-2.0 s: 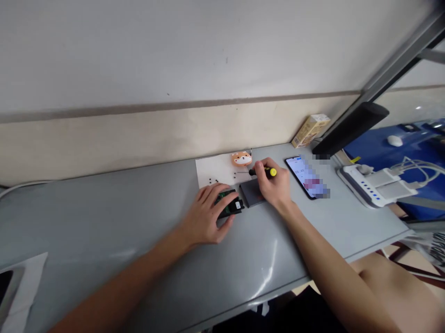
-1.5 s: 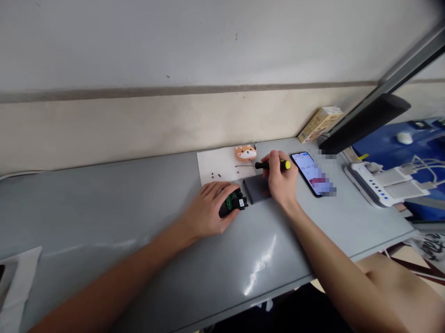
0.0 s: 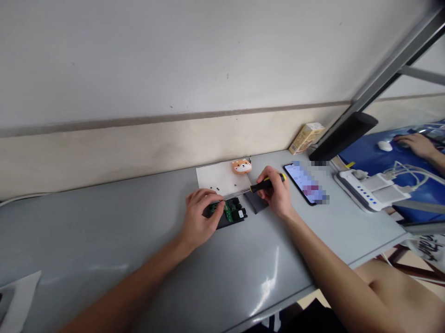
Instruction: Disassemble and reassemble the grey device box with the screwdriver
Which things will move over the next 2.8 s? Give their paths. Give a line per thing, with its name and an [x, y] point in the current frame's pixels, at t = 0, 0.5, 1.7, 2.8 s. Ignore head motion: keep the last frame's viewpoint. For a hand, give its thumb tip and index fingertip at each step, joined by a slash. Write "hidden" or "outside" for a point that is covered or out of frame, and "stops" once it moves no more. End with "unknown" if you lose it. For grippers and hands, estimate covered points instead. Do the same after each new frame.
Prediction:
left hand: [222, 202]/[224, 203] [222, 203]/[225, 206] [234, 217]/[234, 197] [234, 219]/[234, 210]
right hand: [268, 167]/[259, 183] [270, 168]/[261, 184] [255, 177]/[258, 185] [236, 188]/[247, 192]

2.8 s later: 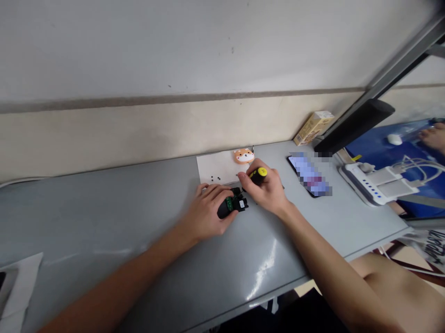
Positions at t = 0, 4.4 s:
black and yellow screwdriver: [255, 179] [365, 183]
right hand: [238, 176]/[250, 181] [325, 202]/[337, 214]

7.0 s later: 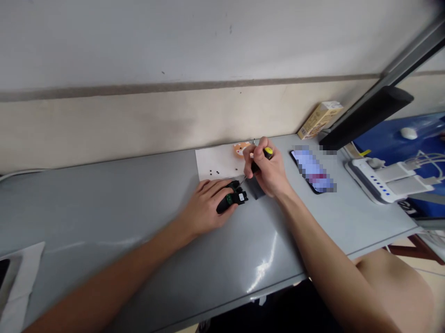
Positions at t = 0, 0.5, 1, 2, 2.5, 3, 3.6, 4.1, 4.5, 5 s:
right hand: [257, 146]/[260, 156] [261, 144]/[258, 157] [256, 147]/[258, 158] [250, 149]/[256, 155] [257, 144]/[260, 155] [259, 145]/[255, 157] [260, 144]/[254, 157] [262, 138]/[252, 152] [267, 135]/[254, 154] [265, 137]/[255, 153]

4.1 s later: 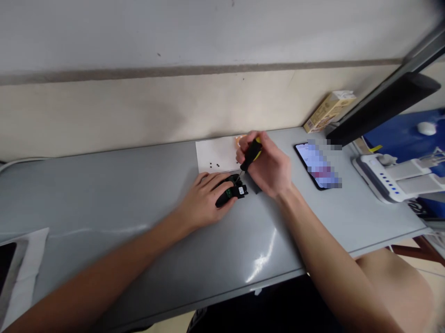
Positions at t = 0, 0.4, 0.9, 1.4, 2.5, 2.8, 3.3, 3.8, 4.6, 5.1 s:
black and yellow screwdriver: [249, 158] [256, 156] [257, 159] [258, 160] [261, 141] [257, 145] [250, 149] [250, 149] [237, 159] [235, 161]
left hand: [233, 197]/[236, 187] [233, 197]/[236, 187] [233, 196]/[236, 187] [233, 196]/[236, 187] [232, 197]/[236, 189] [228, 192]/[230, 184] [218, 178]/[219, 177] [216, 177]/[219, 175] [201, 177]/[208, 174] [202, 178]/[210, 180]
right hand: [263, 129]/[252, 145] [270, 125]/[255, 146] [267, 128]/[256, 146] [261, 131]/[260, 148] [268, 126]/[263, 134] [263, 130]/[260, 138] [262, 129]/[252, 141] [262, 129]/[254, 139] [240, 145]/[240, 150] [238, 147]/[238, 151]

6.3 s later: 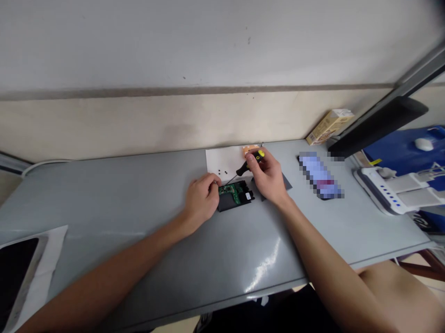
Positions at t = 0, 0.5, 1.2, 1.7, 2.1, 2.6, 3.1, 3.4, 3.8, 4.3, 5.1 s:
black and yellow screwdriver: [244, 168] [229, 166] [234, 168] [236, 170] [231, 168] [235, 166] [236, 166] [239, 164] [241, 169] [242, 169] [235, 161]
left hand: [213, 185]/[221, 188] [213, 185]/[221, 187] [217, 191]/[222, 191] stops
right hand: [248, 156]/[247, 161] [216, 160]/[228, 165] [234, 151]/[238, 158] [233, 150]/[238, 158] [231, 152]/[235, 155] [240, 147]/[242, 153] [244, 147]/[242, 155] [252, 136]/[233, 147] [248, 141]/[244, 155] [244, 147]/[246, 157] [246, 142]/[235, 145]

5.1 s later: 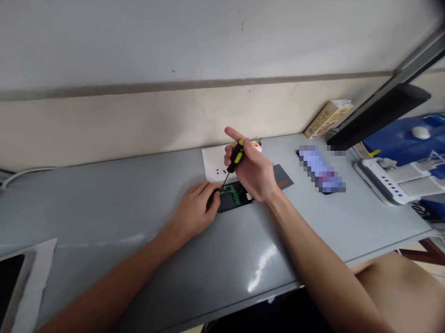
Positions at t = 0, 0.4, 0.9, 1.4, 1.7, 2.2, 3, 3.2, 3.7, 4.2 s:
black and yellow screwdriver: [234, 160] [239, 160] [243, 158] [288, 182] [275, 188] [257, 201] [256, 165] [257, 164] [263, 170] [258, 174]
device box base with green circuit board: [234, 196] [233, 196] [235, 194] [239, 198] [236, 199] [227, 202] [240, 205] [239, 205] [234, 193] [233, 193]
grey device box cover: [280, 178] [280, 178] [280, 178] [272, 183] [258, 191] [241, 201] [244, 197] [243, 197] [237, 190] [235, 189]
left hand: [217, 194]/[222, 190] [217, 193]/[221, 191] [218, 195]/[221, 191] [229, 216]/[235, 196] [230, 213]/[236, 193] [233, 218]/[233, 184] [230, 211]/[227, 197] [228, 207]/[226, 196] [220, 193]/[218, 201] [219, 202]/[226, 190]
right hand: [245, 138]/[233, 142] [253, 134]/[239, 145] [249, 141]/[240, 131] [281, 195]/[264, 175] [271, 207]/[255, 186] [248, 214]/[235, 196] [262, 150]/[254, 163] [266, 148]/[256, 162] [274, 143]/[266, 165] [267, 146]/[260, 169]

